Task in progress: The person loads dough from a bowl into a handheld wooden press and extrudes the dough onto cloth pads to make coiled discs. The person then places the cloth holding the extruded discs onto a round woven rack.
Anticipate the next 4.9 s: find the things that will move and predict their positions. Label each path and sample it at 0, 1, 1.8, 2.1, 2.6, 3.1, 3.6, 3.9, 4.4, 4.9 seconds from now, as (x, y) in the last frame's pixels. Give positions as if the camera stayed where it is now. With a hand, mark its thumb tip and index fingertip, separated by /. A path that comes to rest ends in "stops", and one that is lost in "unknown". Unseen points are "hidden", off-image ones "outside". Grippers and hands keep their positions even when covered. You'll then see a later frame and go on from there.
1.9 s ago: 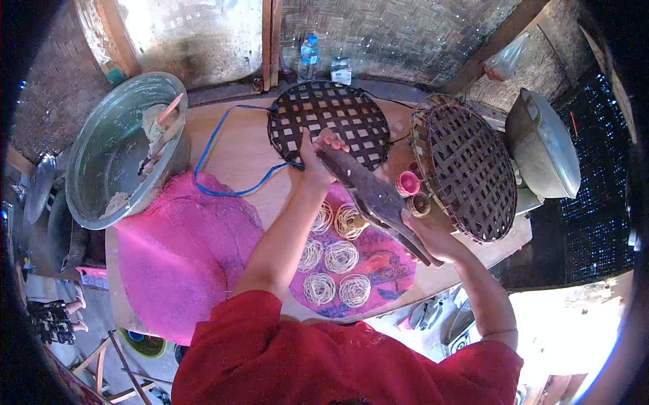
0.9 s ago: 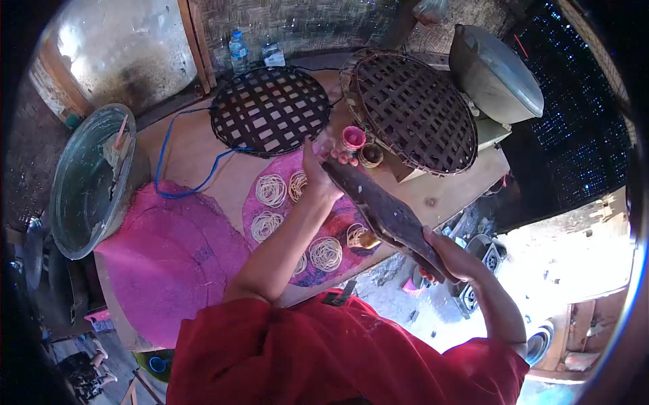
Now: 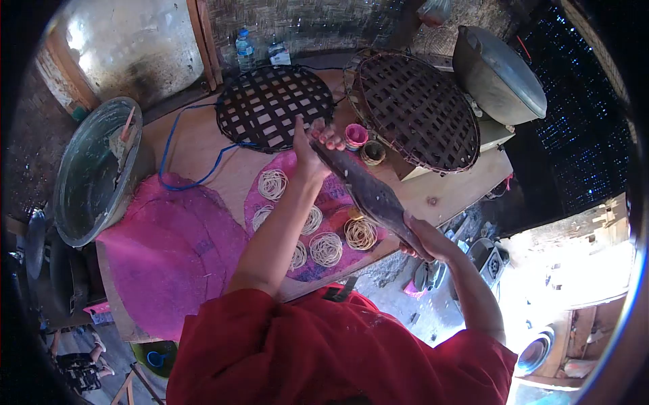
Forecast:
wooden dough press with brass barrel: (372, 199) (346, 179) (341, 158) (280, 205) (164, 231) (35, 272) hidden (49, 317) (41, 306) (37, 220)
dough-covered metal spatula: (124, 162) (124, 162) (124, 162) (124, 162) (124, 162) (124, 162) (124, 162) (128, 167) (121, 161) (51, 152)
left hand: (297, 117)/(316, 132) (260, 116)/(275, 130) (241, 120)/(277, 108) (312, 233)/(307, 199) (246, 269)/(251, 234) (59, 266)/(55, 245) unknown
right hand: (407, 212)/(400, 237) (385, 183)/(395, 215) (399, 163)/(391, 199) (348, 196)/(365, 191) outside/(91, 375) unknown

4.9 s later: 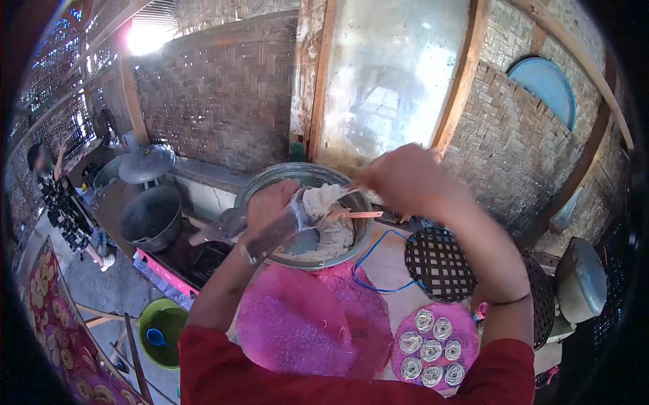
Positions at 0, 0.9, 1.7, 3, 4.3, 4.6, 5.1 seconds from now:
wooden dough press with brass barrel: (289, 221) (278, 177) (314, 204) (239, 179) (408, 357) (399, 356) (485, 366)
dough-covered metal spatula: (340, 192) (371, 170) (351, 192) (348, 218) (366, 239) stops
left hand: (305, 221)/(297, 193) (307, 176)/(296, 161) (337, 206)/(325, 173) (279, 177)/(274, 169) (392, 380)/(398, 373) (399, 388)/(402, 384) (402, 352)/(409, 339)
right hand: (376, 189)/(366, 181) (430, 190)/(426, 178) (383, 204)/(384, 195) (360, 237)/(360, 229) (430, 383)/(461, 346) (406, 381)/(433, 343) outside/(463, 389)

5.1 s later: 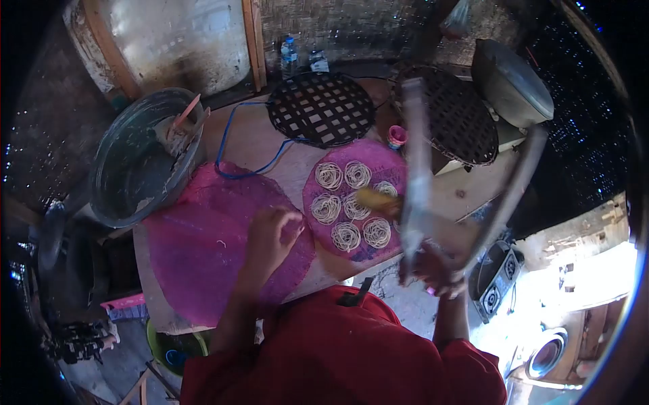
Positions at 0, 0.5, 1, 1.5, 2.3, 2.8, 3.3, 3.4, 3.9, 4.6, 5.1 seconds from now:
wooden dough press with brass barrel: (426, 208) (519, 183) (508, 165) (502, 169) (402, 134) (376, 133) (385, 120) (382, 121) (370, 133) (397, 146) (402, 152)
round pink cloth pad with blue print: (355, 202) (355, 202) (369, 199) (364, 204) (346, 214) stops
left hand: (303, 234)/(299, 214) (288, 265)/(287, 243) (318, 238)/(311, 234) (318, 242)/(307, 236) (386, 67)/(326, 60) (344, 85)/(342, 93) (354, 68)/(341, 77) (350, 66)/(338, 75) (343, 85)/(328, 92) (368, 97)/(361, 104) (368, 98)/(359, 105)
right hand: (448, 298)/(413, 247) (516, 259)/(493, 202) (518, 242)/(484, 186) (514, 240)/(476, 189) (425, 185)/(408, 173) (404, 150)/(397, 165) (415, 143)/(407, 158) (411, 143)/(404, 157) (398, 159)/(392, 161) (428, 171)/(419, 183) (433, 174)/(425, 185)

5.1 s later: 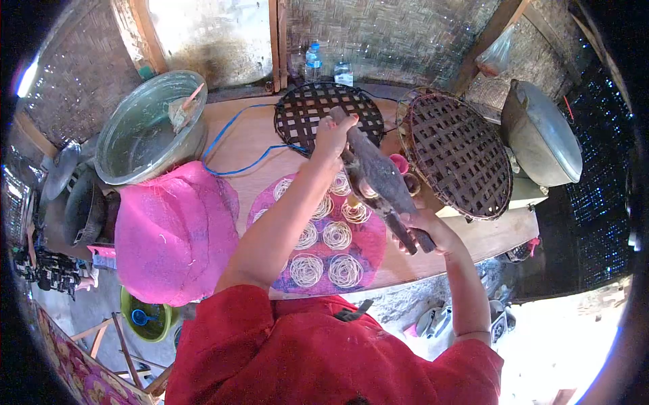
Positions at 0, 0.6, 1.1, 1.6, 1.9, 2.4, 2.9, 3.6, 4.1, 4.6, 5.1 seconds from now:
wooden dough press with brass barrel: (379, 182) (388, 186) (392, 213) (394, 217) (395, 219) (464, 195) (504, 181) (503, 188) (517, 209) (508, 207) (461, 205)
round pink mesh cloth pad: (170, 238) (170, 238) (170, 238) (170, 238) (170, 238) (170, 238) (164, 244) (121, 242) (319, 188) (323, 234) (301, 243)
left hand: (358, 116)/(348, 122) (369, 119)/(354, 121) (374, 150)/(362, 152) (376, 154)/(373, 150) (376, 161)/(372, 159) (250, 186)/(221, 157) (127, 286)/(128, 293) (86, 211)/(87, 193) (212, 150)/(217, 143) (259, 201)/(259, 194) (269, 192)/(256, 169)
right hand: (406, 216)/(398, 226) (412, 229)/(400, 232) (417, 251)/(408, 270) (419, 259)/(414, 274) (415, 258)/(416, 270) (471, 277)/(436, 250) (503, 256)/(470, 220) (506, 261)/(466, 228) (515, 277)/(481, 240) (510, 274)/(475, 239) (479, 283)/(433, 254)

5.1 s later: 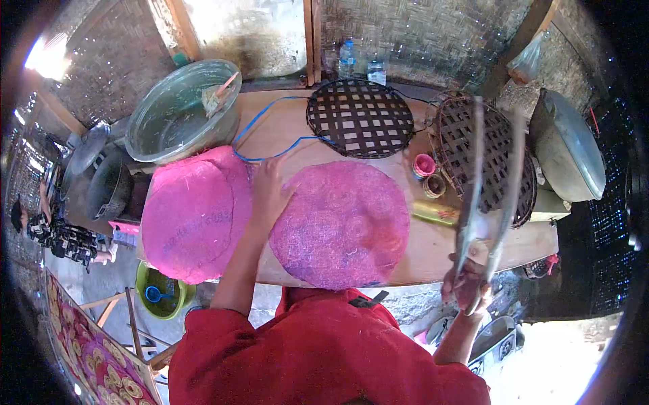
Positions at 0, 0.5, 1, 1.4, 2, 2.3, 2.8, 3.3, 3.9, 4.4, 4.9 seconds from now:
wooden dough press with brass barrel: (482, 208) (350, 234) (333, 243) (328, 239) (315, 242) (354, 238) (376, 246) (377, 244) (362, 245) (420, 187) (431, 188)
left hand: (296, 180)/(285, 157) (269, 146)/(304, 159) (256, 165)/(273, 179) (249, 159)/(264, 174) (244, 171)/(260, 188) (274, 157)/(295, 177) (299, 165)/(317, 184) (304, 163)/(318, 185) (283, 176)/(302, 189) (308, 242)/(317, 238) (311, 248)/(316, 248)
right hand: (492, 288)/(450, 255) (410, 252)/(376, 276) (387, 255)/(381, 296) (383, 254)/(381, 292) (363, 256)/(357, 286) (405, 250)/(393, 287) (424, 257)/(421, 298) (425, 260)/(425, 299) (408, 251)/(406, 289) (473, 234)/(424, 257) (479, 235)/(434, 260)

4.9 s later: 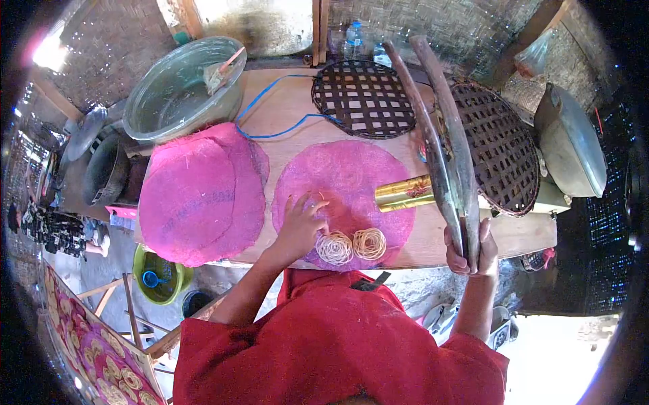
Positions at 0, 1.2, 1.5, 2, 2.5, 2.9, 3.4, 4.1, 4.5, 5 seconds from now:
wooden dough press with brass barrel: (446, 167) (201, 151) (99, 110) (60, 97) (130, 67) (130, 73) (143, 68) (142, 53) (132, 50) (140, 50)
dough-covered metal spatula: (225, 78) (225, 78) (215, 85) (200, 96) (193, 106) (182, 110) (164, 22) (145, 23) (139, 13) (136, 3)
left hand: (318, 227)/(323, 228) (226, 183)/(234, 165) (110, 132)/(116, 119) (67, 92)/(67, 87) (143, 62)/(140, 56) (144, 65)/(137, 58) (160, 54)/(154, 43) (154, 41)/(148, 31) (146, 39)/(142, 32) (146, 34)/(151, 30)
right hand: (493, 217)/(447, 241) (206, 30)/outside outside (207, 86)/(212, 84) (196, 97)/(198, 99) (185, 98)/(188, 101) (163, 1)/outside (146, 26)/(142, 23) outside (149, 4)/outside

